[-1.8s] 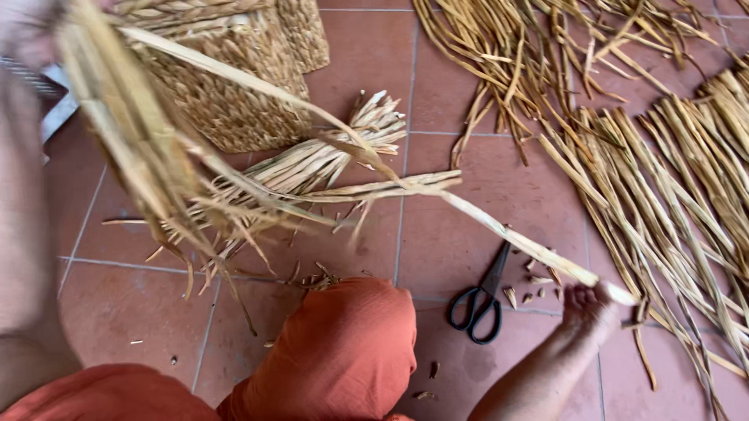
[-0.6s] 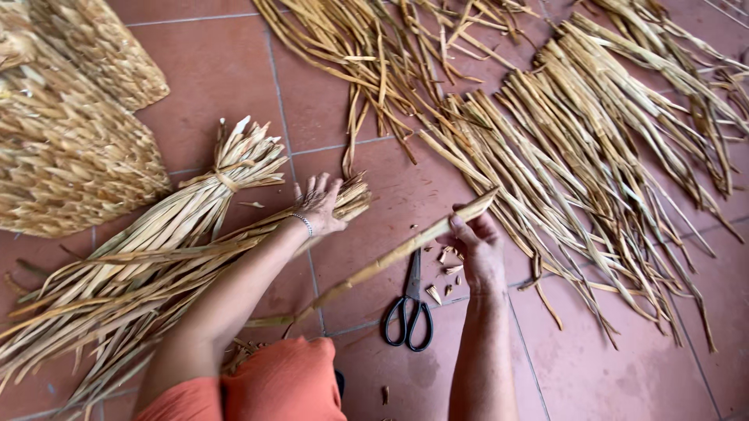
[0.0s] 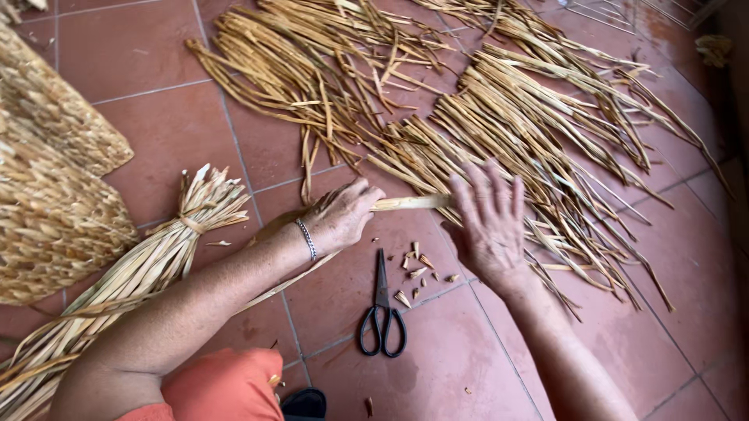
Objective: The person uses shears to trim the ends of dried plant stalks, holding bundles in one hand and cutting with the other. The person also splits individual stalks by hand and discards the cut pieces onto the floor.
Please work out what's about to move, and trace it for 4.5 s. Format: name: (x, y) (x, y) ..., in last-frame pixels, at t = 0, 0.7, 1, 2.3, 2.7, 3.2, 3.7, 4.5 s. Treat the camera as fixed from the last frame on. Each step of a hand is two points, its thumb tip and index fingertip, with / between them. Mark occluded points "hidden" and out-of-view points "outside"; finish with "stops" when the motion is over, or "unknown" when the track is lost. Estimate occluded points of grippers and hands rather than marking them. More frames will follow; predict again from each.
single long pale dried stalk: (386, 205) (403, 208) (406, 233) (388, 220) (411, 242) (410, 259) (417, 259) (409, 237)
left hand: (371, 216)/(380, 199) (389, 209)/(390, 206) (408, 229)/(405, 242) (400, 229)/(393, 221) (407, 242)/(401, 238) (426, 268)/(437, 250) (432, 267)/(429, 255) (414, 245)/(413, 226)
right hand: (449, 222)/(467, 172) (462, 242)/(466, 241) (450, 245)/(454, 241) (434, 258)/(436, 247) (440, 256)/(434, 253) (444, 256)/(437, 255) (438, 261)/(439, 257) (448, 241)/(443, 237)

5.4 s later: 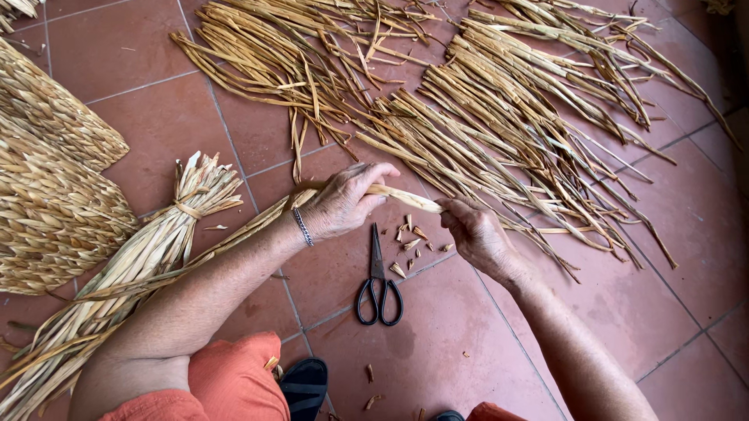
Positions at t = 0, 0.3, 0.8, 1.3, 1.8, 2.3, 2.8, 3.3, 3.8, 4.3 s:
single long pale dried stalk: (380, 189) (396, 183) (388, 194) (422, 219) (429, 221) (426, 216) (417, 196) (415, 205) (421, 213) (430, 219)
left hand: (386, 195)/(394, 174) (382, 183)/(386, 174) (395, 201)/(392, 184) (413, 224)/(408, 226) (425, 232)/(431, 219) (419, 206)/(422, 208) (389, 204)/(388, 193) (390, 196)/(397, 180) (407, 209)/(407, 221) (409, 216)/(406, 214)
right hand: (442, 219)/(434, 201) (439, 220)/(434, 215) (436, 222)/(435, 210) (437, 217)/(435, 213) (439, 215)/(437, 213) (430, 223)/(431, 218) (468, 217)/(463, 197) (442, 229)/(436, 223) (445, 218)/(441, 213) (448, 227)/(444, 223)

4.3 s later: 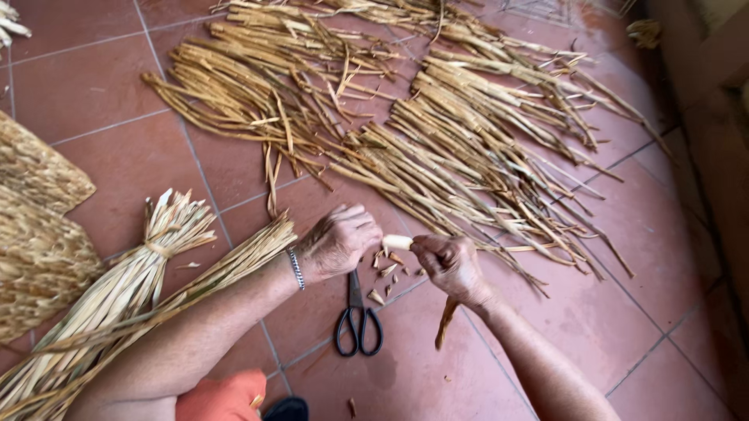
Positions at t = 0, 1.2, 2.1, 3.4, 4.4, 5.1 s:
loose bundle of thin dried stalks: (170, 306) (170, 306) (170, 306) (128, 313) (185, 283) (195, 270)
single long pale dried stalk: (398, 242) (408, 234) (401, 226) (201, 278) hidden hidden
left hand: (377, 240)/(375, 239) (404, 229)/(403, 229) (350, 232)/(350, 242) (159, 328)/(153, 309) (264, 250)/(260, 224) (252, 274)/(234, 235)
right hand: (416, 249)/(412, 245) (410, 240)/(409, 240) (414, 232)/(416, 222) (293, 225)/(294, 217) (403, 200)/(407, 193) (398, 202)/(420, 167)

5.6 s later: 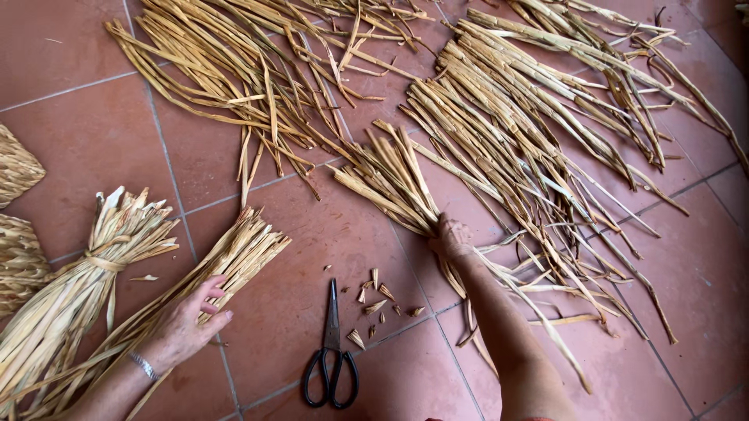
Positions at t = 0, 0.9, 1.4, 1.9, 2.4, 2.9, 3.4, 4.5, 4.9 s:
bundle of thick dried stalks: (435, 225) (404, 269) (300, 257) (38, 253) outside outside (179, 311) (266, 354) (276, 366)
black shears: (331, 350) (331, 350) (331, 350) (331, 350) (360, 340) (410, 297) (468, 279) (455, 282) (427, 302)
small pile of cut stalk ends: (377, 304) (377, 304) (377, 304) (377, 304) (377, 304) (414, 276) (471, 253) stops
left hand: (231, 315)/(221, 277) (413, 255)/(401, 246) (298, 222)/(291, 212) outside outside outside (116, 294)/(124, 259) (332, 260)/(330, 252) (336, 257)/(332, 256)
right hand: (430, 241)/(442, 221) (473, 275)/(465, 277) (561, 269)/(575, 266) (382, 355)/(359, 350) (371, 379)/(369, 369) (422, 324)/(426, 290) (472, 291)/(475, 278) (459, 279)/(439, 283) (428, 299)/(412, 306)

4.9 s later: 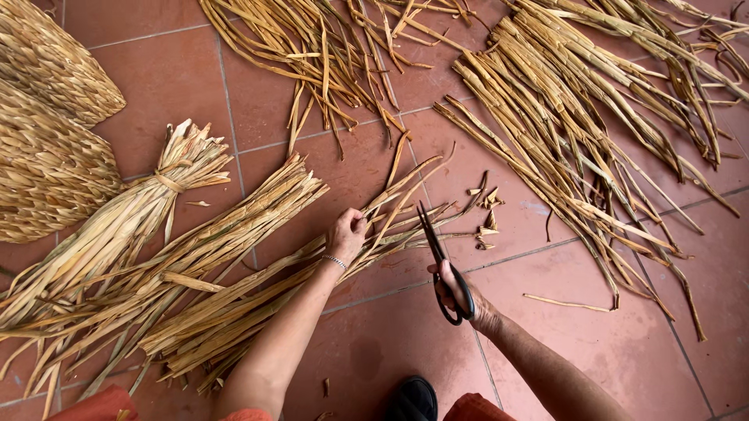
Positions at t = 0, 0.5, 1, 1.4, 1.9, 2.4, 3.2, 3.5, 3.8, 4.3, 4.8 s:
black shears: (444, 267) (439, 271) (439, 263) (465, 266) (477, 246) (482, 243) (452, 287) (435, 294) (440, 284) (459, 283) (434, 311)
left hand: (364, 219)/(360, 218) (362, 227)/(365, 224) (382, 242)/(386, 241) (391, 231)/(383, 222) (385, 246)/(381, 243) (390, 260)/(387, 256) (384, 246)/(383, 245) (378, 246)/(377, 238) (384, 255)/(385, 247) (387, 276)/(385, 273) (378, 251)/(377, 246)
right hand: (444, 261)/(430, 271) (441, 262)/(424, 276) (441, 261)/(429, 269) (466, 255)/(451, 269) (481, 238)/(465, 251) (483, 241)/(471, 254) (455, 286)/(443, 293) (440, 290)/(426, 301) (445, 276)/(427, 289) (456, 279)/(445, 290) (430, 314)/(428, 306)

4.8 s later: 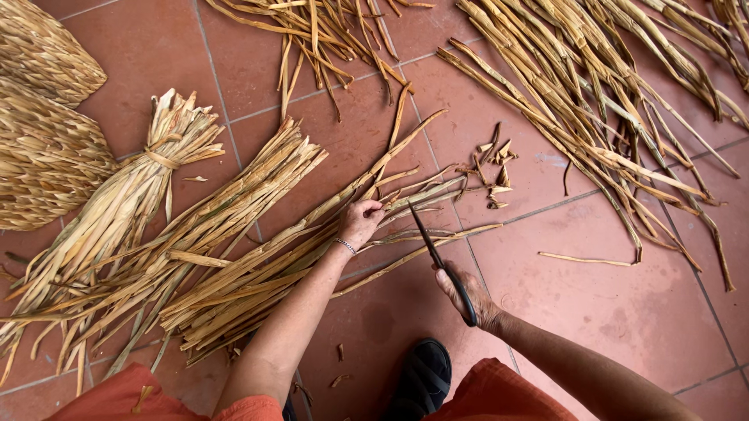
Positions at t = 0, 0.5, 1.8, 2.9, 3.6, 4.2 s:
black shears: (442, 269) (436, 264) (467, 236) (441, 275) (445, 267) (471, 244)
left hand: (384, 212)/(382, 206) (386, 228)/(383, 224) (397, 218)/(395, 212) (390, 213)/(386, 211) (392, 213)/(391, 203) (384, 213)/(386, 207)
right hand: (438, 272)/(435, 264) (429, 266)/(436, 274) (475, 232)/(455, 239) (443, 264)/(432, 266) (444, 263)/(432, 266) (479, 241)/(458, 242)

